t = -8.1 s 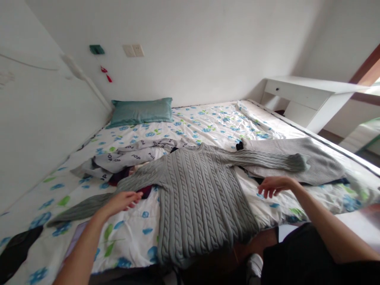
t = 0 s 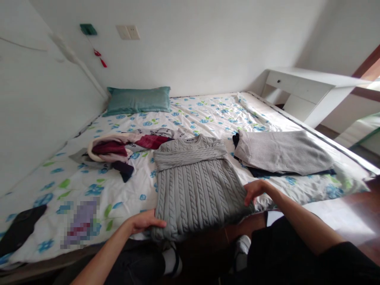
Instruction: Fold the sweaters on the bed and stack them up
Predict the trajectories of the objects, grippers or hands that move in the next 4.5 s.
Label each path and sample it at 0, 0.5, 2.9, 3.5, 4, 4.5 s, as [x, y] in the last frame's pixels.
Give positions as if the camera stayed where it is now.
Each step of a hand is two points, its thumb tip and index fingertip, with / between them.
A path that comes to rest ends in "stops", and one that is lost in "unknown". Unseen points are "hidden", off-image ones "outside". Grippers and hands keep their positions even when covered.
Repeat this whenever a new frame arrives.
gray cable-knit sweater: [196, 184] [198, 188] [201, 195] [201, 200] [199, 200] [194, 179]
right hand: [248, 207]/[243, 203] [250, 202]/[255, 198] [243, 174]/[242, 178] [241, 186]/[243, 179] [232, 178]/[231, 175] [237, 157]/[237, 150]

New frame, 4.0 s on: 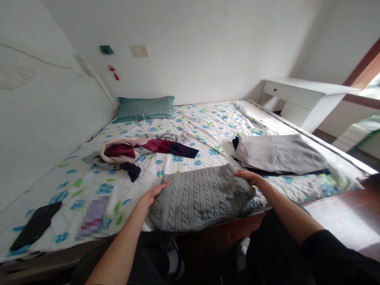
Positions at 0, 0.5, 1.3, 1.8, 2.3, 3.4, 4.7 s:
gray cable-knit sweater: [201, 196] [196, 177] [199, 175] [198, 178] [200, 180] [199, 180] [202, 183]
right hand: [231, 175]/[230, 172] [235, 155]/[235, 149] [222, 180]/[219, 179] [221, 201]/[216, 197] [234, 174]/[236, 170] [226, 205]/[218, 200] [235, 180]/[240, 179]

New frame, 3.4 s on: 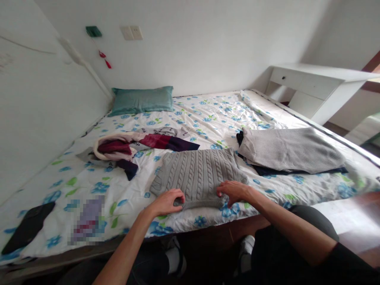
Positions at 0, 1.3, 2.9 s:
left hand: [180, 207]/[183, 204] [166, 188]/[162, 190] [175, 182]/[176, 173]
right hand: [228, 205]/[220, 198] [237, 176]/[243, 174] [220, 175]/[218, 164]

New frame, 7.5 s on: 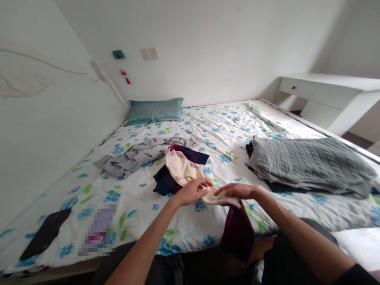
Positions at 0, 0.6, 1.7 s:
cream, burgundy and navy striped sweater: [189, 176] [218, 181] [209, 206]
left hand: [209, 191]/[213, 188] [194, 185]/[197, 175] [205, 232]/[218, 228]
right hand: [225, 197]/[217, 198] [254, 166]/[251, 160] [222, 204]/[209, 201]

